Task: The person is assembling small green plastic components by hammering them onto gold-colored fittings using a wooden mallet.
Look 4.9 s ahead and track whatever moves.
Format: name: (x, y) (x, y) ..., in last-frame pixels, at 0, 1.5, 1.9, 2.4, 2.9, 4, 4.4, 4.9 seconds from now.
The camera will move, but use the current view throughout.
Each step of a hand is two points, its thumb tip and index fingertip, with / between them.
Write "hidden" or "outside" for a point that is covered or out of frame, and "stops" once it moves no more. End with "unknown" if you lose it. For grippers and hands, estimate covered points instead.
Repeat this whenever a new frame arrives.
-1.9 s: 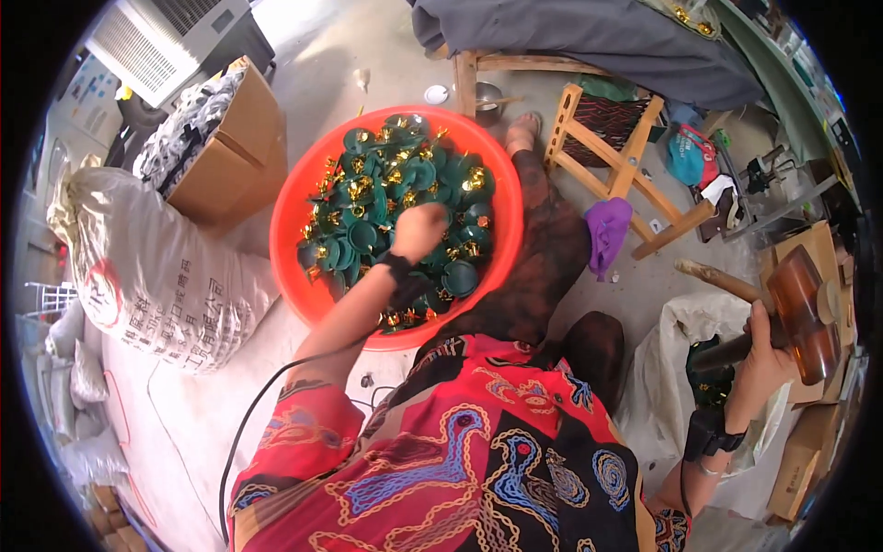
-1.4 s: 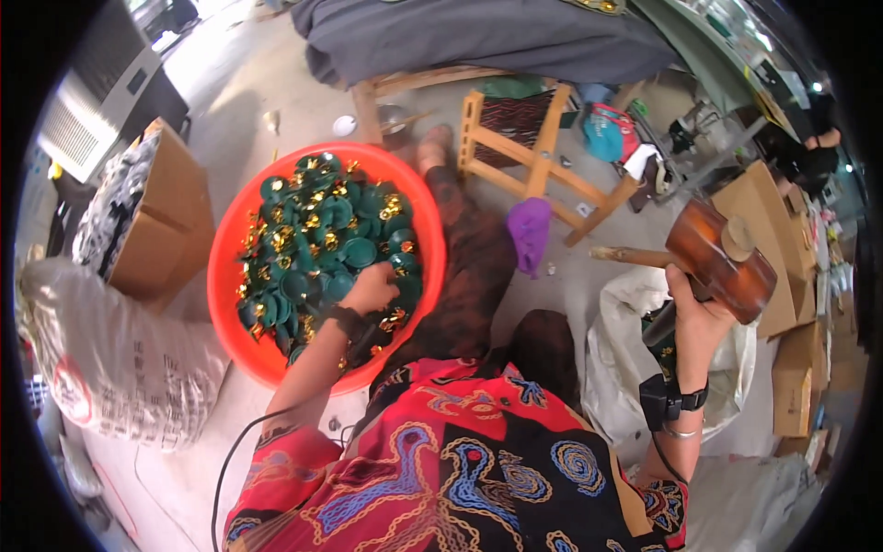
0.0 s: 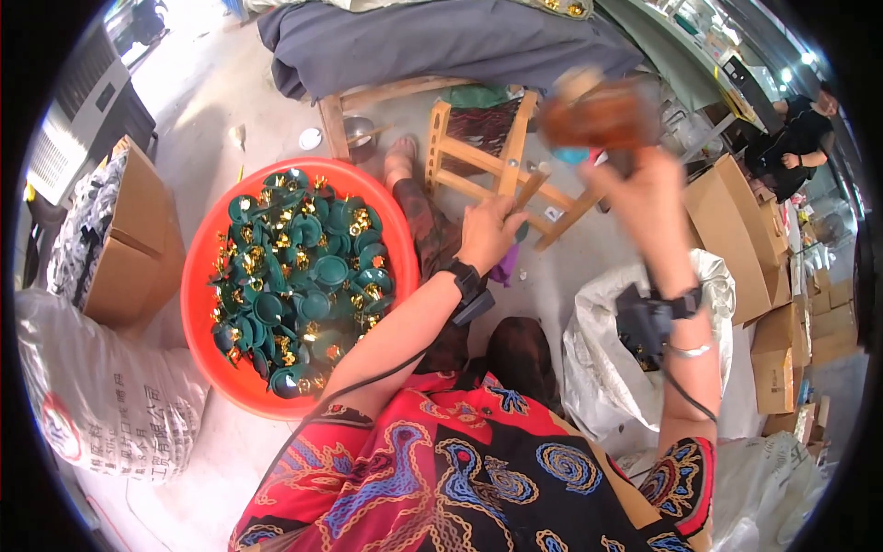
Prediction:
brown wooden mallet: (600, 116) (734, 307) (690, 266) (688, 217) (565, 152) (591, 156) (671, 188) (764, 341)
short wooden stick: (526, 195) (657, 284) (605, 264) (598, 219) (534, 203) (555, 211) (599, 220) (691, 296)
green disc with gold fitting: hidden hidden hidden (509, 204) (517, 224) (537, 238) (534, 224) hidden
left hand: (525, 215)/(514, 211) (461, 253)/(465, 238) (390, 309)/(390, 290) (494, 221)/(517, 207) (498, 240)/(522, 226) (543, 230)/(539, 215) (527, 217)/(528, 204) (588, 271)/(595, 241)
right hand: (592, 164)/(616, 149) (697, 301)/(731, 284) (648, 272)/(678, 251) (640, 225)/(658, 213) (557, 186)/(562, 173) (586, 199)/(584, 175) (646, 198)/(668, 177) (730, 316)/(744, 310)

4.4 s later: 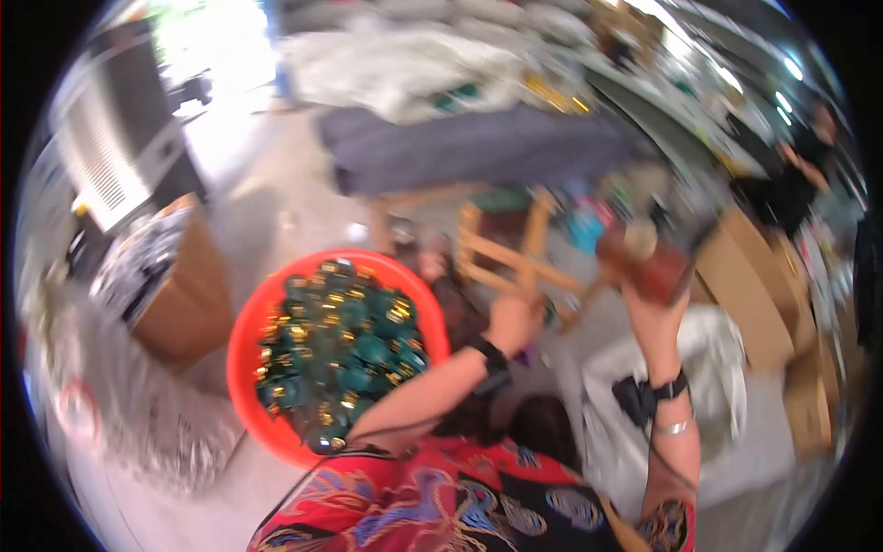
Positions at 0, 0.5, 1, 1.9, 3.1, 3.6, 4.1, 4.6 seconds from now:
brown wooden mallet: (644, 262) (752, 371) (674, 326) (648, 282) (686, 177) (543, 241) (777, 328) (720, 351)
short wooden stick: (588, 299) (679, 350) (598, 335) (579, 300) (542, 282) (535, 293) (702, 314) (639, 369)
green disc with gold fitting: hidden hidden hidden (520, 298) (535, 314) (536, 313) (648, 359) hidden
left hand: (540, 307)/(541, 296) (593, 348)/(598, 321) (392, 400)/(391, 391) (518, 303)/(518, 281) (535, 305)/(533, 295) (533, 309)/(526, 303) (648, 365)/(657, 318) (407, 365)/(412, 355)
right hand: (625, 275)/(641, 254) (715, 358)/(730, 350) (634, 329)/(663, 308) (609, 294)/(627, 277) (636, 219)/(648, 216) (544, 272)/(552, 263) (740, 321)/(759, 310) (683, 357)/(700, 346)

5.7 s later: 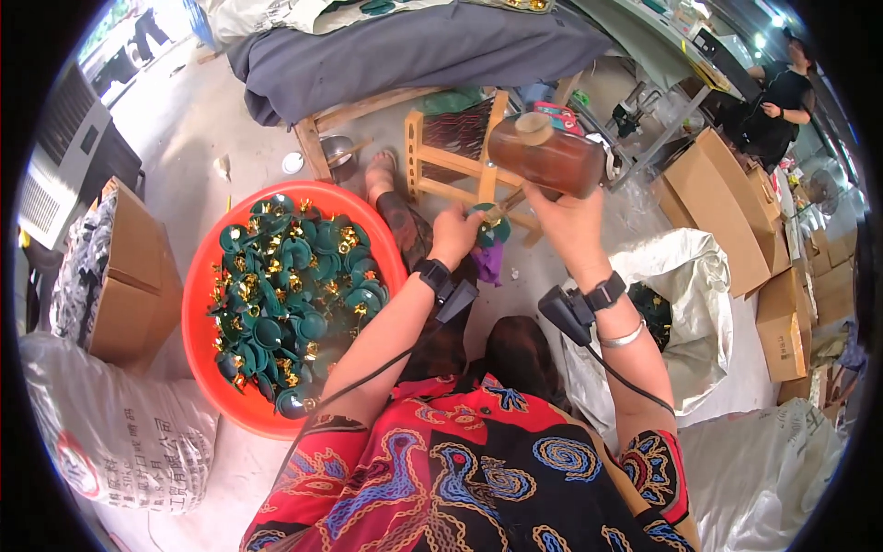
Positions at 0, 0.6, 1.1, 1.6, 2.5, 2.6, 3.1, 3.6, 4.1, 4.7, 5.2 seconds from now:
brown wooden mallet: (546, 156) (539, 137) (566, 111) (734, 175) (665, 239) (665, 236) (659, 209) (594, 169) (536, 169) (708, 84) (527, 151)
short wooden stick: (513, 201) (508, 200) (501, 198) (645, 195) (578, 280) (575, 280) (552, 247) (529, 207) (519, 197) (508, 187) (506, 206)
green disc with gold fitting: (490, 224) (499, 230) (494, 229) (563, 240) hidden hidden hidden hidden hidden hidden hidden
green disc with gold fitting: hidden hidden hidden hidden hidden hidden (403, 229) (499, 227) (500, 225) (501, 223) (493, 234)
left hand: (482, 212)/(474, 219) (498, 224)/(493, 209) (491, 223)/(486, 213) (562, 240)/(558, 221) (380, 308)/(371, 306) (370, 308)/(367, 307) (392, 229)/(396, 216) (496, 230)/(493, 192) (500, 229)/(496, 211) (503, 212)/(494, 207) (497, 227)/(492, 216)
right hand: (532, 181)/(540, 160) (538, 175)/(552, 169) (565, 159)/(568, 143) (688, 188)/(704, 177) (626, 266)/(644, 240) (624, 268)/(642, 240) (610, 238)/(628, 207) (569, 196)/(587, 168) (523, 192)/(533, 155) (652, 110)/(660, 117) (526, 189)/(527, 166)

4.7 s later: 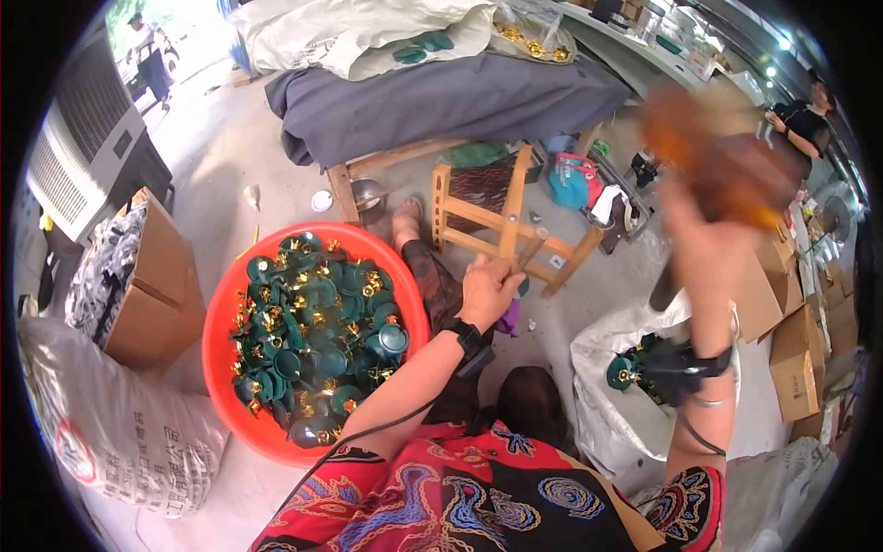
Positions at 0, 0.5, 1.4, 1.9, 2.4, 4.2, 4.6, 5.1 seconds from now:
brown wooden mallet: (720, 155) (547, 222) (767, 381) (718, 393) (743, 460) (631, 297) (636, 291) (609, 288)
short wooden stick: (528, 251) (525, 272) (687, 358) (637, 390) (670, 436) (536, 315) (534, 318) (531, 323)
green disc with gold fitting: (520, 286) (512, 296) (623, 348) hidden hidden hidden hidden hidden
left hand: (522, 275)/(514, 270) (516, 290)/(512, 278) (625, 348)/(629, 318) (548, 370)/(538, 360) (566, 383)/(560, 380) (351, 359)/(336, 347) (386, 372)/(383, 368) (380, 386)/(381, 365)
right hand: (666, 186)/(673, 191) (545, 259)/(546, 236) (723, 376)/(740, 369) (683, 392)/(719, 369) (703, 452)/(719, 442) (577, 318)/(620, 276) (597, 310)/(614, 285) (580, 304)/(597, 279)

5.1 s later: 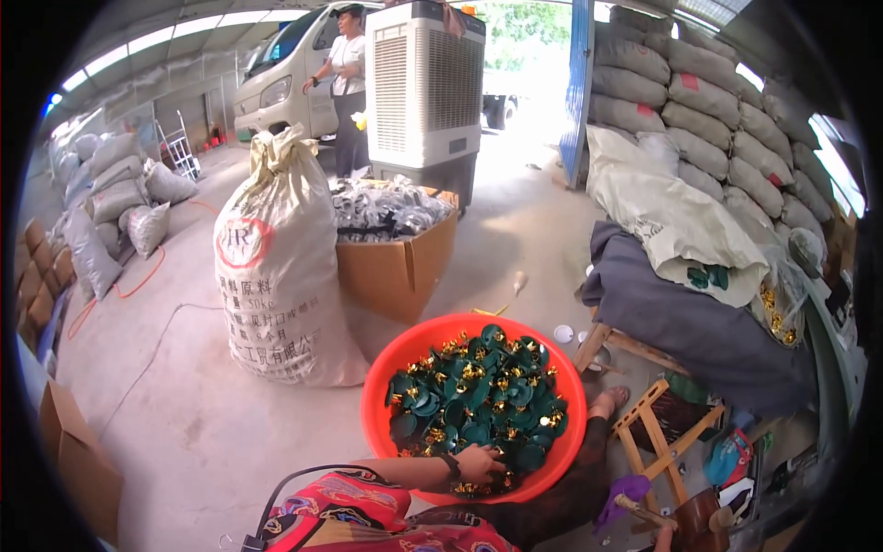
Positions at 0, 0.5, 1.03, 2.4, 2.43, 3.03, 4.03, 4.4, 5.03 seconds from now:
brown wooden mallet: (701, 522) (718, 546) (742, 515) (767, 432) (794, 426) (670, 429) (662, 476) (676, 495) (648, 469)
short wooden stick: (643, 513) (660, 510) (683, 502) (663, 478) (664, 478) hidden hidden hidden hidden
green disc with gold fitting: hidden hidden (638, 493) (633, 500) (634, 501) hidden outside hidden hidden
left hand: (486, 479)/(503, 468) (485, 461)/(492, 454) (633, 496)/(643, 481) (643, 495)/(650, 485) (642, 495)/(649, 484) (630, 480)/(632, 474) outside (611, 524)/(625, 514) (477, 443)/(466, 436)
right hand: (679, 521)/(699, 513) (686, 535)/(715, 530) (708, 512)/(727, 508) (737, 461)/(750, 456) (757, 452)/(771, 447) (657, 462)/(663, 466) (673, 490)/(698, 481) (681, 504)/(704, 497) (656, 484)/(675, 477)

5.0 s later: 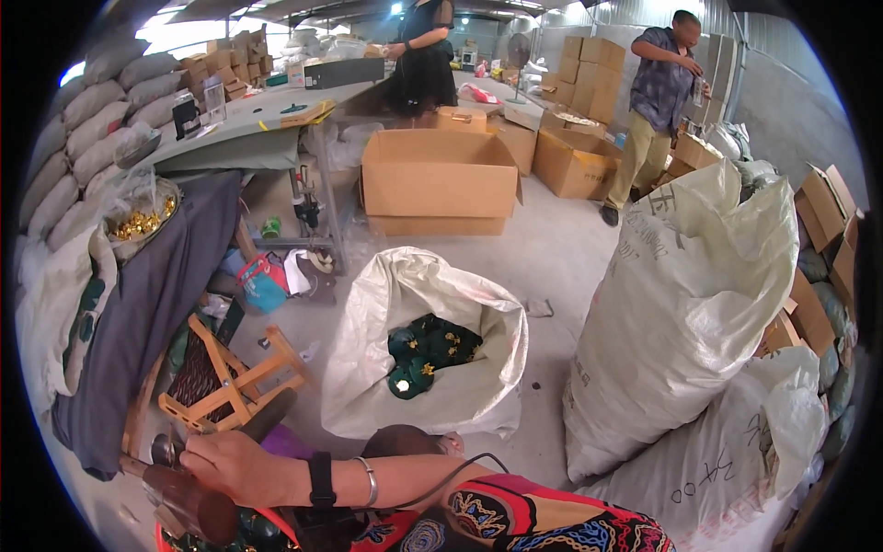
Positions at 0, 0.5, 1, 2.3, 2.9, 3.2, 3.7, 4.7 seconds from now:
brown wooden mallet: (190, 502) (234, 366) (238, 355) (203, 350) (201, 376) (234, 410) (266, 368) (223, 423)
left hand: outside outside (255, 450)/(249, 438) (250, 426)/(245, 423) (256, 430)/(245, 422) (306, 396)/(294, 382) (249, 517)/(237, 514) (283, 545)/(281, 539)
right hand: (207, 481)/(194, 463) (233, 392)/(224, 361) (232, 389)/(232, 364) (233, 384)/(229, 360) (209, 402)/(201, 379) (244, 419)/(245, 382) (320, 404)/(310, 370) (221, 434)/(211, 398)

